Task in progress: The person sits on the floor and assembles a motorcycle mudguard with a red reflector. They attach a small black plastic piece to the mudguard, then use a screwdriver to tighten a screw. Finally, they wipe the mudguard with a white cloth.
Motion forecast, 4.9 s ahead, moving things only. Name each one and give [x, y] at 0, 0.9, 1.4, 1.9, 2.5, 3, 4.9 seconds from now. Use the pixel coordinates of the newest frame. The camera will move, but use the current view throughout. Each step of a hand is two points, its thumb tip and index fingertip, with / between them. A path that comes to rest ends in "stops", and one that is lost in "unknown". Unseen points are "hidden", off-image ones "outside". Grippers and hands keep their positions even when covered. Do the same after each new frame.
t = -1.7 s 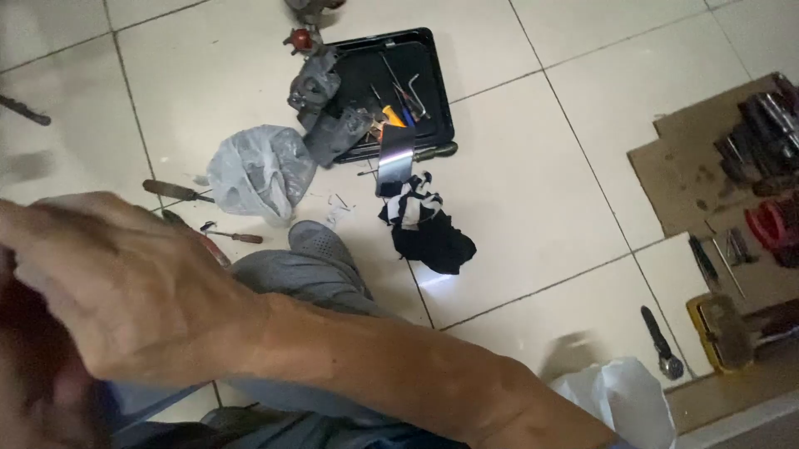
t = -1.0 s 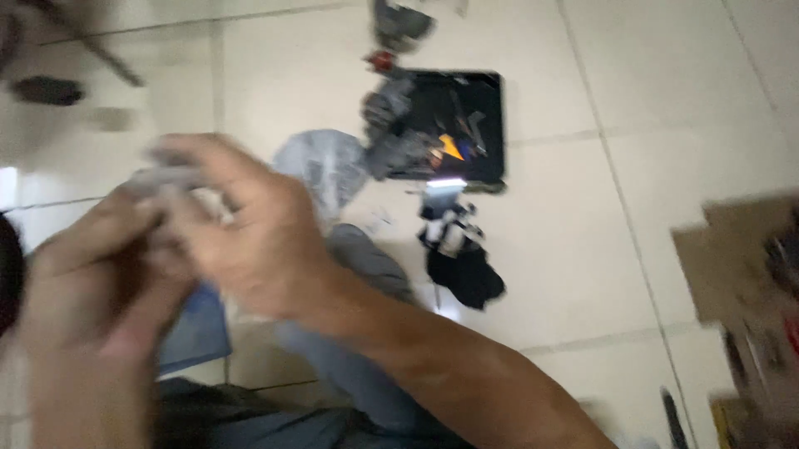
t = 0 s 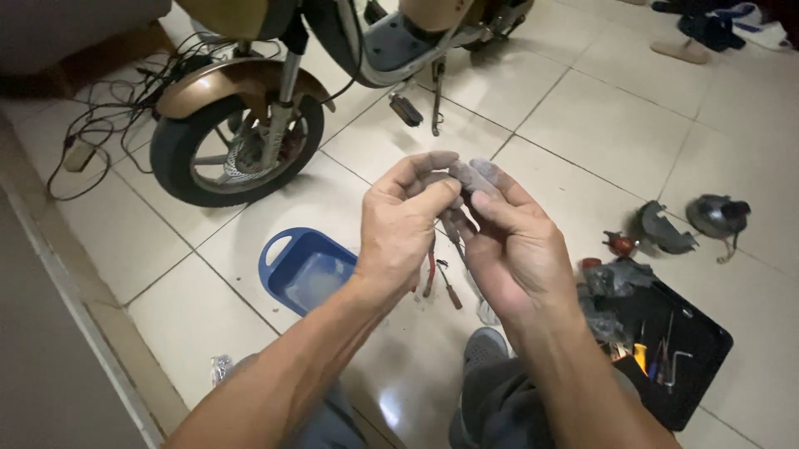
left hand: [457, 186]/[456, 160] [418, 191]/[437, 166] [344, 239]/[355, 255] [377, 231]/[370, 247] [415, 231]/[422, 225] [426, 224]/[421, 217] unknown
right hand: [474, 200]/[478, 167] [462, 200]/[458, 164] [461, 202]/[464, 182] [432, 223]/[447, 201] [410, 247]/[421, 214] [435, 233]/[433, 207] [700, 227]/[719, 240]

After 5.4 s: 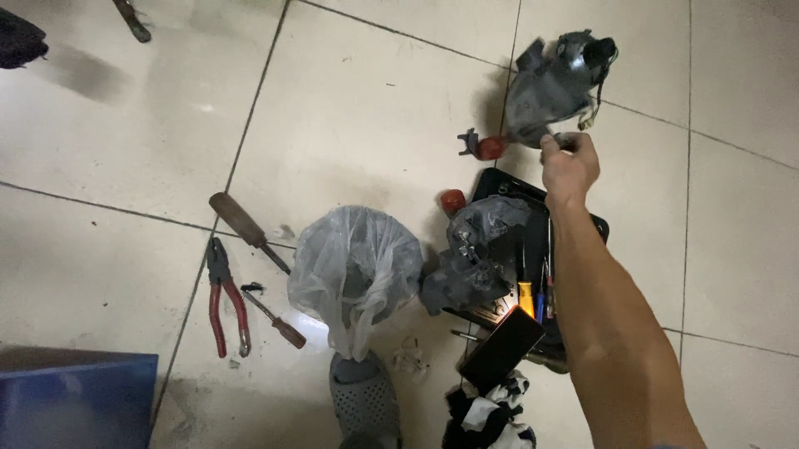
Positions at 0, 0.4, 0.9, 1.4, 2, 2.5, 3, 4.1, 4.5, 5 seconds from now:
black plastic mudguard with red reflector: [539, 97] [518, 95] hidden hidden hidden hidden hidden hidden hidden hidden
right hand: [550, 136]/[562, 137] [577, 212]/[601, 195] outside unknown

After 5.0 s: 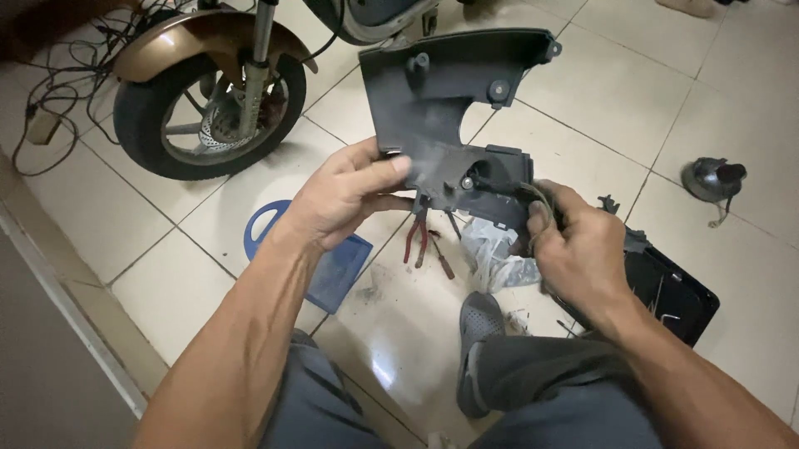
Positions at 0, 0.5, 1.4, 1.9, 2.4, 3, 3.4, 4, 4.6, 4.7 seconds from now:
black plastic mudguard with red reflector: [437, 150] [428, 136] [439, 147] [450, 142] [433, 157] [458, 190] [460, 204] [416, 192] stops
left hand: [416, 167]/[425, 151] [418, 193]/[411, 158] [424, 168]/[424, 153] [471, 226]/[442, 187] [467, 193]/[457, 207] [462, 251]/[458, 252] [460, 269]/[457, 271] [429, 244]/[438, 246] [433, 250]/[437, 250] [432, 251]/[435, 249]
right hand: [541, 207]/[535, 192] [528, 208]/[535, 172] [535, 199]/[527, 184] [522, 210]/[515, 201] [493, 229]/[493, 225] [512, 209]/[508, 215] [493, 205]/[501, 219] [477, 245]/[462, 234] [478, 245]/[469, 228] [482, 233]/[474, 237]

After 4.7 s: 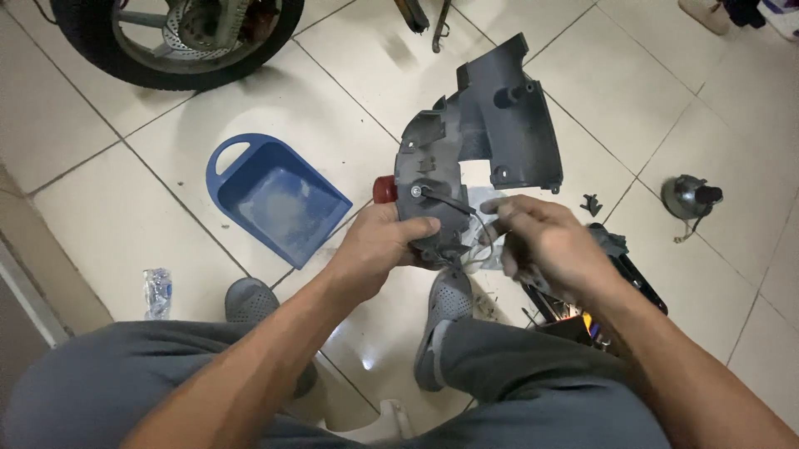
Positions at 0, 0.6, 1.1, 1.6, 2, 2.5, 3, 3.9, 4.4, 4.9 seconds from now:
black plastic mudguard with red reflector: [443, 152] [448, 160] [452, 160] [463, 173] [454, 173] [453, 179] [455, 173] [447, 164] stops
left hand: [447, 222]/[445, 221] [448, 231]/[444, 229] [450, 233]/[446, 232] [458, 248]/[457, 246] [449, 249]/[447, 246] [458, 258]/[452, 251] [457, 241]/[447, 242] [458, 215]/[449, 225] [456, 221]/[448, 227] [447, 222]/[442, 231]
right hand: [506, 213]/[489, 215] [477, 247]/[476, 254] [481, 260]/[472, 258] [486, 212]/[485, 206] [478, 214]/[479, 207] [484, 219]/[487, 214] [497, 213]/[503, 188] [490, 207]/[486, 193] [480, 225]/[479, 213] [482, 207]/[475, 205]

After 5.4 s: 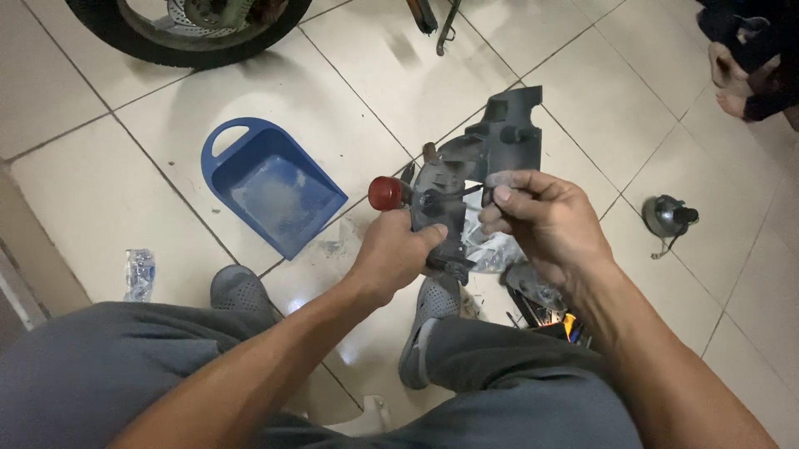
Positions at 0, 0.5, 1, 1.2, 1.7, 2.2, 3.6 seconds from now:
black plastic mudguard with red reflector: [452, 168] [456, 181] [461, 192] [455, 189] [457, 189] [461, 190] [473, 195]
left hand: [442, 225]/[432, 238] [443, 238]/[436, 243] [443, 248]/[438, 254] [450, 246]/[441, 254] [453, 247]/[440, 251] [456, 250]/[439, 252] [484, 215]/[450, 250]
right hand: [497, 195]/[490, 182] [480, 183]/[482, 179] [483, 196]/[482, 186] [476, 209]/[474, 207] [471, 201]/[472, 200] [466, 200]/[472, 201] [456, 211]/[460, 200]

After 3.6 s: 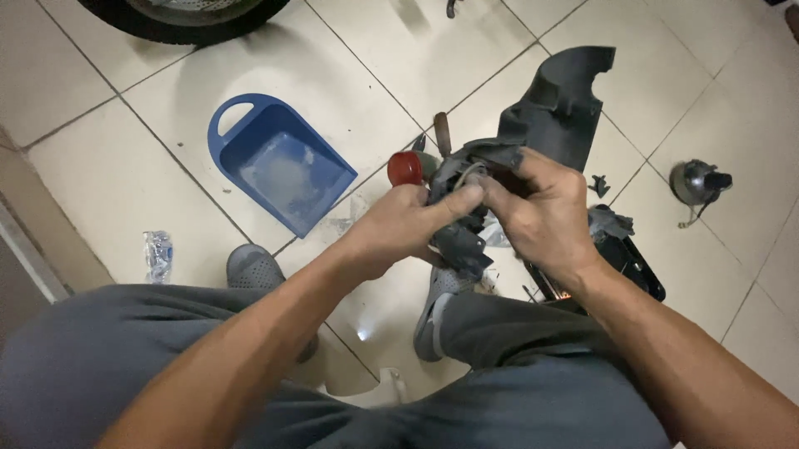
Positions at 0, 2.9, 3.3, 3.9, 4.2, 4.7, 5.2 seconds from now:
black plastic mudguard with red reflector: [487, 162] hidden [413, 145] [515, 70] [491, 74] [477, 48] [462, 21]
small black plastic piece: hidden [590, 266] [631, 254] [786, 235] [759, 191] [589, 156] [574, 120]
right hand: [469, 180]/[473, 168] [593, 272]/[588, 270] [627, 259]/[633, 245] [797, 245]/[798, 219] [758, 210]/[766, 170] [597, 157]/[599, 129] [569, 142]/[578, 105]

